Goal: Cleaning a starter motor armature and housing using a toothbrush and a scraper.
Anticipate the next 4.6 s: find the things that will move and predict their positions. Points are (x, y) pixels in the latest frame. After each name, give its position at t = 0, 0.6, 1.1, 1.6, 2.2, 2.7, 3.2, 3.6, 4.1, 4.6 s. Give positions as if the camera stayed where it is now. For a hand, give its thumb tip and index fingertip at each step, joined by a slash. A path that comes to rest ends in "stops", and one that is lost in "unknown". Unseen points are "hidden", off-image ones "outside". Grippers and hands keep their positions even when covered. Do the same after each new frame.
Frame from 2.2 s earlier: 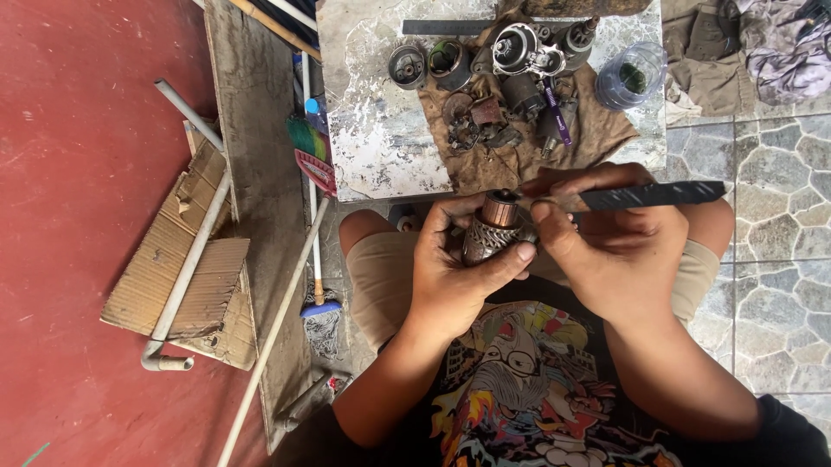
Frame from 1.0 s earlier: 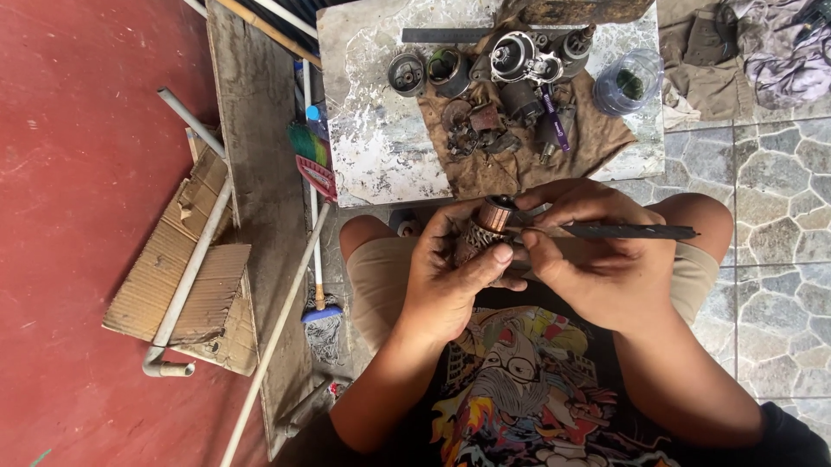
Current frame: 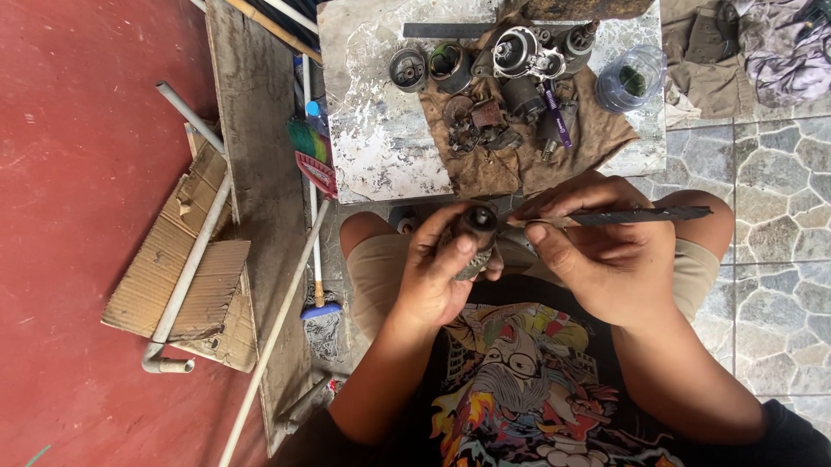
starter motor armature: (473, 241) (469, 262) (453, 246) (442, 252) (475, 219) (472, 249) (460, 238) (454, 232) (457, 232) (444, 243)
purple toothbrush: (557, 114) (557, 114) (557, 114) (557, 114) (557, 114) (557, 114) (563, 113) (573, 132) (675, 103) (655, 91)
left hand: (468, 245)/(470, 208) (494, 291)/(483, 240) (443, 252)/(464, 223) (438, 252)/(445, 238) (488, 229)/(483, 212) (473, 235)/(480, 230) (453, 239)/(461, 218) (480, 260)/(467, 213) (482, 259)/(473, 215) (465, 268)/(451, 228)
right hand: (534, 237)/(553, 213) (536, 262)/(546, 240) (543, 166)/(555, 159) (527, 122)/(535, 98) (511, 205)/(503, 200) (507, 217)/(500, 206) (560, 138)/(572, 126) (583, 141)/(579, 140) (680, 139)/(676, 124) (668, 106)/(660, 103)

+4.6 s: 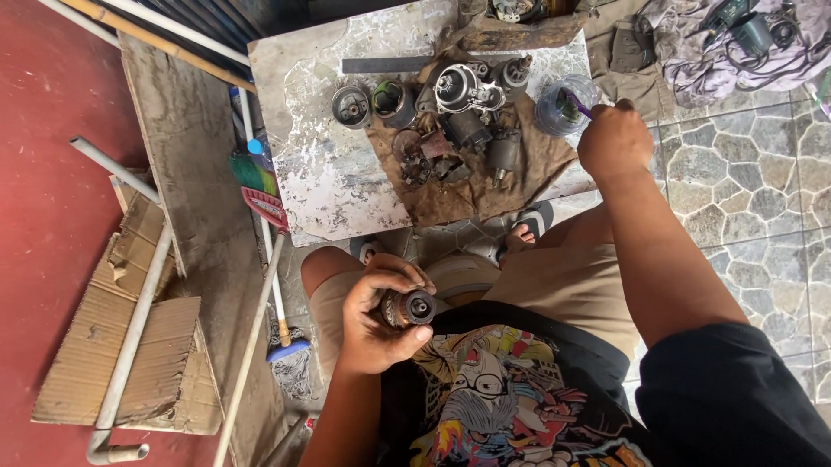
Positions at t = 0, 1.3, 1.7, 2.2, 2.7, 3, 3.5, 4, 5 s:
starter motor armature: (405, 309) (390, 284) (386, 289) (400, 293) (404, 290) (406, 290) (400, 290) (402, 289) (403, 280)
purple toothbrush: (588, 114) (627, 138) (543, 208) (508, 280) (503, 279) (499, 278) (502, 275) (501, 277) (500, 268)
left hand: (429, 332)/(410, 292) (375, 300)/(379, 251) (422, 308)/(375, 265) (429, 307)/(393, 272) (434, 301)/(395, 269) (437, 303)/(396, 270) (432, 302)/(392, 271) (433, 296)/(391, 266) (402, 305)/(396, 259)
right hand: (601, 129)/(595, 124) (652, 171)/(645, 159) (566, 245)/(549, 211) (535, 296)/(525, 277) (529, 297)/(524, 274) (530, 292)/(524, 273) (532, 290)/(526, 271) (529, 294)/(525, 277) (505, 282)/(492, 262)

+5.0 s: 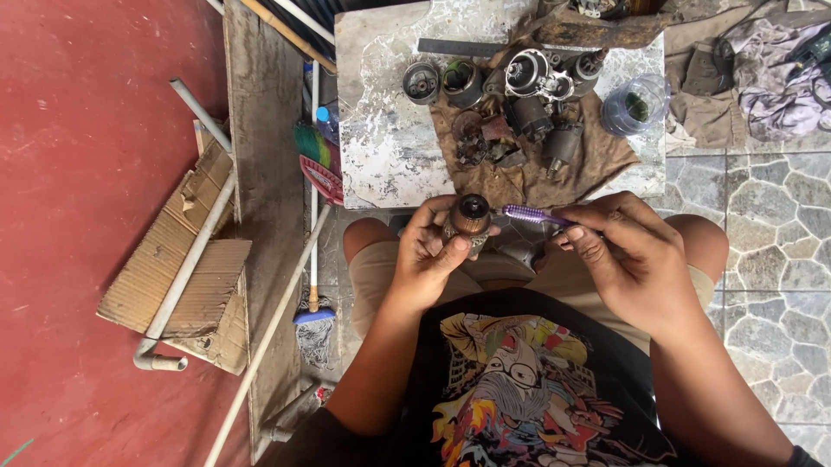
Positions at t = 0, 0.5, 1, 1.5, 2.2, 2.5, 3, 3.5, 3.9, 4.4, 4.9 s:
starter motor armature: (469, 223) (477, 233) (471, 228) (473, 231) (472, 242) (458, 243) (477, 253) (477, 241) (469, 234) (474, 231) (479, 228)
purple toothbrush: (569, 223) (574, 220) (593, 211) (576, 224) (583, 222) (593, 211) (582, 237) (593, 232) (577, 238) (575, 233) (572, 223)
left hand: (466, 243)/(464, 204) (464, 241)/(478, 208) (488, 254)/(463, 210) (454, 243)/(473, 204) (451, 231)/(478, 220) (436, 231)/(472, 223) (490, 284)/(479, 228) (489, 265)/(471, 219) (486, 258)/(452, 213) (497, 260)/(460, 212) (502, 259)/(471, 208)
right hand: (571, 237)/(563, 216) (583, 230)/(579, 212) (595, 221)/(589, 204) (568, 235)/(568, 221) (569, 234)/(569, 225) (594, 220)/(597, 204) (585, 248)/(585, 234) (589, 242)/(593, 233) (577, 253)/(578, 242) (571, 244)/(571, 231) (575, 230)/(576, 221)

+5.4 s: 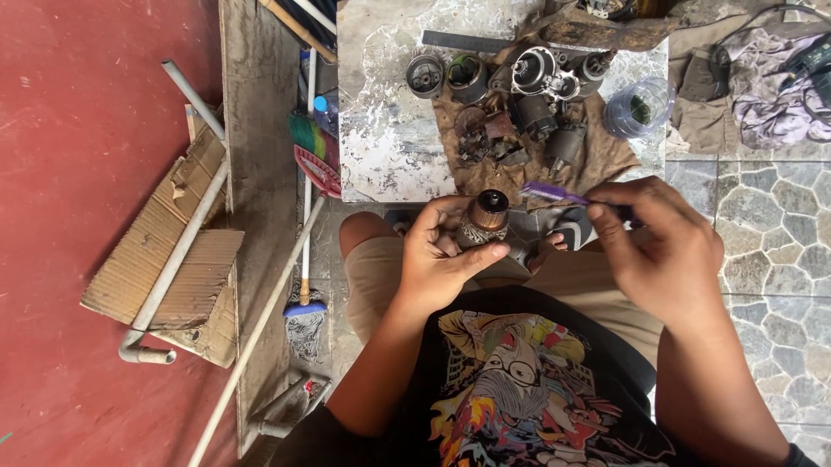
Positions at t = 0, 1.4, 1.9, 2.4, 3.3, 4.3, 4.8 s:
purple toothbrush: (595, 204) (569, 205) (584, 199) (573, 207) (575, 206) (572, 203) (565, 209)
left hand: (501, 253)/(476, 204) (461, 217)/(473, 216) (458, 208)/(494, 216) (460, 212)/(496, 216) (451, 215)/(489, 220) (459, 211)/(486, 216) (444, 206)/(488, 214)
right hand: (598, 211)/(598, 200) (566, 206)/(564, 203) (581, 199)/(576, 194) (572, 208)/(567, 202) (572, 207)/(568, 203) (567, 206)/(562, 198) (561, 210)/(557, 207)

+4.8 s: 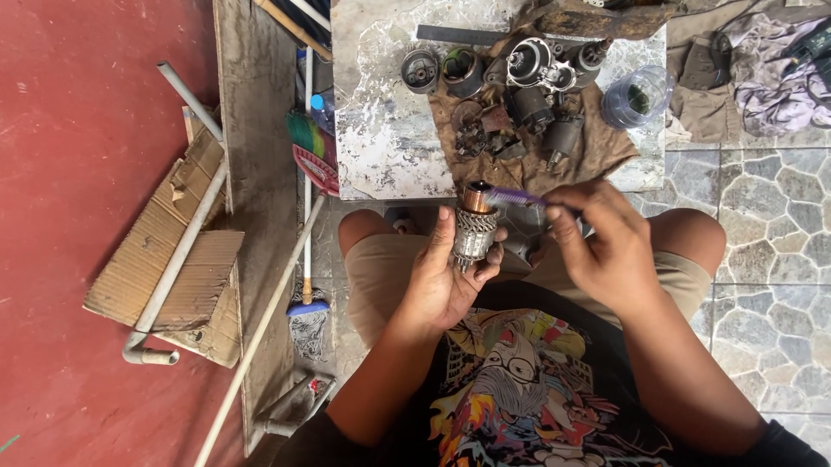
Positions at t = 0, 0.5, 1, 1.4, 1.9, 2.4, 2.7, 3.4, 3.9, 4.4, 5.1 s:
starter motor armature: (474, 228) (470, 230) (470, 232) (471, 230) (463, 223) (471, 233) (476, 231) (468, 228) (450, 217) (437, 212) (472, 229)
purple toothbrush: (561, 206) (552, 210) (554, 212) (568, 200) (573, 202) (550, 220) (554, 218) (591, 197) (586, 197) (542, 229) (542, 221)
left hand: (439, 206)/(484, 213) (438, 208)/(487, 212) (434, 205)/(496, 219) (432, 205)/(494, 215) (439, 220)/(462, 208) (447, 229)/(465, 208) (458, 233)/(456, 212) (485, 261)/(448, 202) (443, 243)/(445, 191) (436, 224)/(421, 228) (468, 224)/(448, 226)
right hand: (558, 208)/(553, 204) (549, 213)/(546, 208) (555, 216)/(551, 211) (567, 202)/(562, 196) (570, 205)/(564, 197) (546, 221)/(538, 215) (549, 222)/(541, 215) (586, 205)/(589, 191) (592, 213)/(590, 196) (550, 234)/(543, 229) (544, 226)/(538, 216)

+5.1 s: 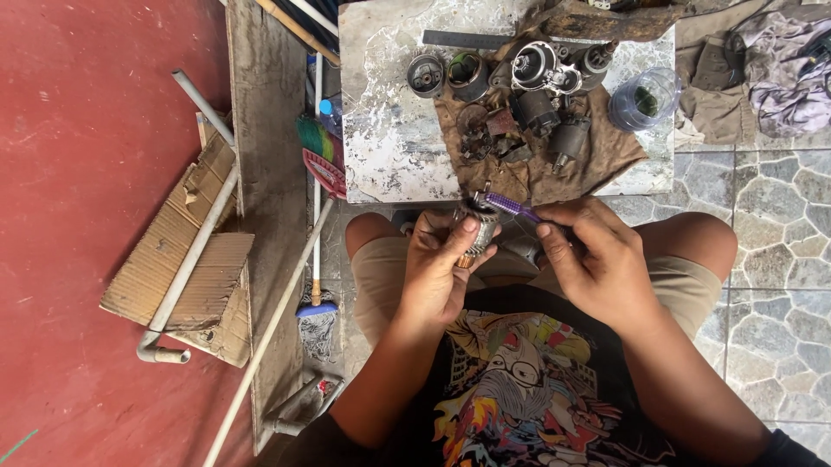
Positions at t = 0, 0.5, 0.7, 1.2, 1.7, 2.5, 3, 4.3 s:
purple toothbrush: (545, 222) (560, 204) (552, 210) (552, 219) (554, 221) (546, 233) (546, 228) (558, 213)
left hand: (471, 224)/(452, 227) (470, 225)/(456, 229) (466, 222)/(458, 227) (461, 224)/(460, 231) (465, 230)/(461, 232) (504, 256)/(456, 231) (502, 248)/(443, 229) (442, 217)/(471, 224)
right hand: (547, 226)/(541, 217) (564, 208)/(554, 198) (556, 215)/(544, 206) (556, 222)/(545, 216) (558, 221)/(550, 215) (553, 234)/(542, 227) (551, 237)/(544, 227) (557, 219)/(549, 210)

